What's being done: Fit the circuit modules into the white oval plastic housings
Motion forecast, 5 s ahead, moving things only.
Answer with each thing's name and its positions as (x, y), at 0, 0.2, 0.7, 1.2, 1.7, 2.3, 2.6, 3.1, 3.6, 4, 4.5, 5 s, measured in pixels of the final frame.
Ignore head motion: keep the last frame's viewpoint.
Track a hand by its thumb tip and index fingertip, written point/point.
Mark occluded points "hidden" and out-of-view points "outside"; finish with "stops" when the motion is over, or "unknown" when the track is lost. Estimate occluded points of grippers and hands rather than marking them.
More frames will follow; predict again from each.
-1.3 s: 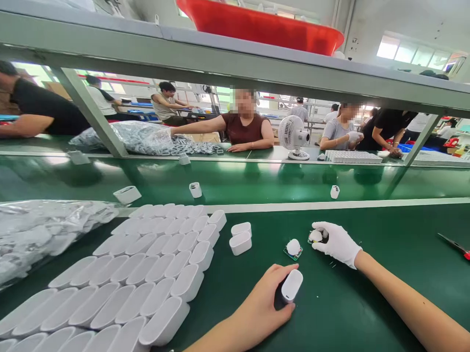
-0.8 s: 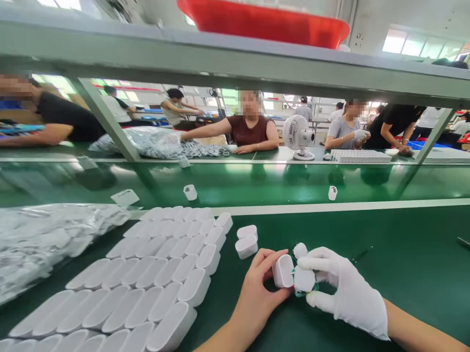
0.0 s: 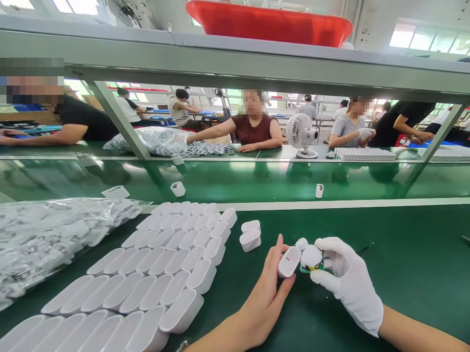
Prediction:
white oval plastic housing: (289, 261) (290, 265) (292, 268) (303, 271) (300, 262) (294, 268) (293, 273) (296, 276) (290, 262) (292, 270) (293, 273) (305, 273)
green circuit module with white top: (311, 258) (307, 269) (304, 268) (315, 273) (309, 264) (303, 271) (304, 274) (309, 278) (329, 244) (310, 270) (304, 271) (315, 279)
left hand: (289, 270)/(286, 236) (288, 276)/(293, 244) (285, 274)/(298, 250) (306, 290)/(301, 245) (306, 278)/(299, 245) (306, 285)/(297, 246) (303, 292)/(300, 261) (300, 293)/(304, 265) (301, 281)/(294, 252) (299, 285)/(299, 257) (302, 289)/(302, 258) (312, 310)/(299, 244)
right hand: (312, 276)/(316, 248) (309, 289)/(314, 259) (305, 285)/(295, 261) (305, 296)/(298, 269) (303, 276)/(300, 264) (306, 262)/(302, 250) (305, 291)/(299, 260) (310, 293)/(306, 271) (329, 269)/(334, 240) (315, 293)/(315, 269) (309, 292)/(305, 268) (312, 304)/(295, 261)

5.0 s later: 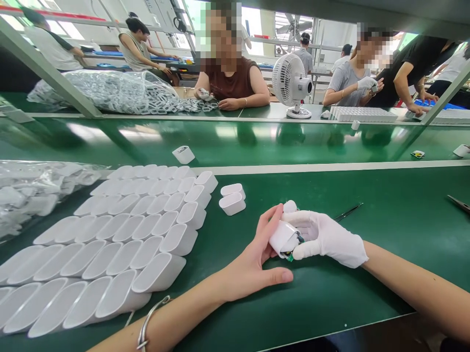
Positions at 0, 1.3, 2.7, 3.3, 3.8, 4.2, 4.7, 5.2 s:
white oval plastic housing: (283, 238) (275, 225) (247, 144) stops
green circuit module with white top: (292, 244) (272, 222) (244, 138) stops
white oval plastic housing: (232, 203) (232, 203) (263, 221) (265, 241) (272, 229) (266, 227) (268, 233) (267, 231)
green circuit module with white top: (290, 206) (290, 206) (290, 206) (282, 239) (293, 220) (285, 227) (282, 233) (281, 232)
left hand: (293, 269)/(283, 207) (280, 225)/(285, 219) (270, 228)/(265, 204) (284, 253)/(280, 230) (277, 239)/(277, 205) (268, 235)/(276, 206) (267, 239)/(283, 212) (267, 238)/(283, 212)
right hand: (292, 264)/(277, 224) (288, 227)/(285, 209) (309, 230)/(287, 212) (285, 255)/(286, 237) (293, 230)/(295, 207) (294, 237)/(287, 218) (293, 238)/(279, 224) (294, 239)/(278, 233)

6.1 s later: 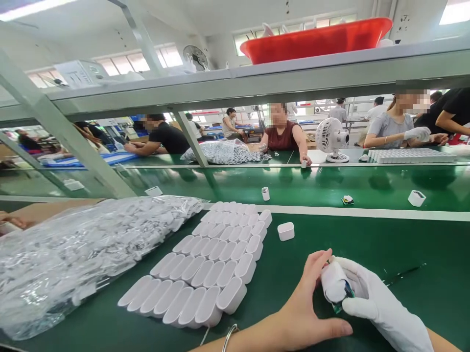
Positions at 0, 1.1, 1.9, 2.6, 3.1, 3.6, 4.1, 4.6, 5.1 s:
white oval plastic housing: (333, 281) (339, 270) (338, 275) (318, 269) (308, 267) (315, 261) (325, 276) stops
green circuit module with white top: (343, 292) (342, 273) (341, 277) (324, 270) (312, 264) (316, 259) (325, 275) stops
green circuit module with white top: (347, 199) (347, 199) (347, 199) (347, 199) (305, 209) (332, 240) stops
black tweezers: (404, 274) (404, 274) (404, 274) hidden hidden (399, 264) (341, 267) stops
left hand: (348, 335)/(334, 257) (343, 284)/(339, 258) (345, 287)/(345, 268) (323, 278)/(321, 263) (313, 280)/(316, 252) (324, 270)/(325, 259) (330, 291)/(330, 285) (328, 290)/(326, 290) (329, 290)/(328, 290)
right hand: (345, 307)/(326, 268) (338, 279)/(338, 261) (337, 283)/(336, 262) (292, 189)/(294, 186) (302, 212)/(303, 208) (405, 273)/(393, 266) (346, 271)/(333, 263) (345, 266)/(336, 264) (343, 266)/(333, 264)

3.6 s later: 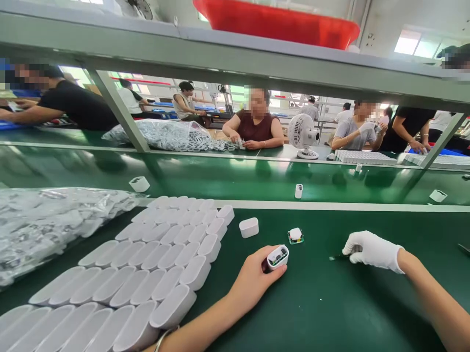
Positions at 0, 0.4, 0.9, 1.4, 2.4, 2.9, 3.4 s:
white oval plastic housing: (277, 259) (285, 273) (286, 275) (286, 276) (286, 275) (265, 229) (247, 191)
green circuit module with white top: (278, 256) (286, 271) (287, 272) (287, 273) (287, 273) (265, 226) (246, 187)
black tweezers: (351, 252) (302, 261) (299, 259) (299, 261) (327, 253) (347, 261) (347, 261)
left hand: (286, 266)/(288, 255) (291, 285)/(291, 280) (289, 285)/(287, 285) (289, 285)/(289, 285) (289, 287)/(293, 264) unknown
right hand: (356, 259)/(347, 254) (307, 264)/(295, 258) (306, 259)/(298, 259) (304, 260)/(295, 259) (327, 258)/(317, 248) unknown

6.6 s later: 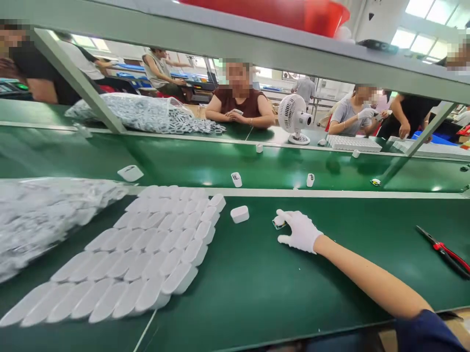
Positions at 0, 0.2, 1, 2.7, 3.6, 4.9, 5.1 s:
white oval plastic housing: (239, 214) (239, 214) (241, 206) (245, 204) (253, 210) (273, 195) (271, 195)
green circuit module with white top: (279, 222) (278, 224) (273, 234) hidden (292, 221) (285, 189) (281, 190)
right hand: (282, 236)/(278, 211) (278, 230)/(277, 215) (275, 238)/(271, 225) unknown

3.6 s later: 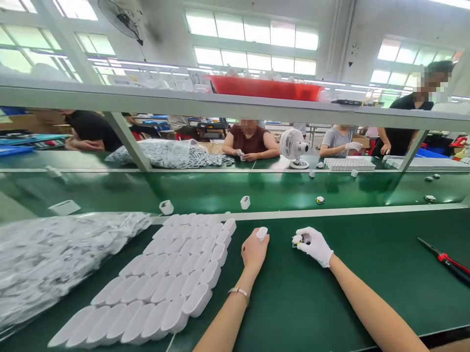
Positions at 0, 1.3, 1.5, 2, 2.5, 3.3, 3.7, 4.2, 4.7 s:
white oval plastic housing: (261, 234) (278, 216) (276, 217) (276, 228) (279, 230) (276, 229) (280, 220) (287, 208) (289, 209)
green circuit module with white top: (297, 241) (290, 214) (286, 215) (285, 221) (284, 227) (281, 228) (286, 221) (293, 212) (294, 213)
left hand: (267, 234)/(264, 231) (282, 222)/(282, 209) (277, 223)/(276, 206) (270, 209)/(279, 209) (274, 211)/(281, 210) (267, 209)/(270, 207) (270, 207)/(266, 204) (257, 197)/(250, 194) (283, 218)/(280, 207)
right hand: (297, 247)/(296, 236) (291, 219)/(292, 209) (289, 221)/(289, 210) (290, 223)/(286, 212) (287, 229)/(284, 218) (282, 233)/(279, 216) (283, 223)/(280, 217) (294, 206)/(289, 202) (296, 207)/(292, 202)

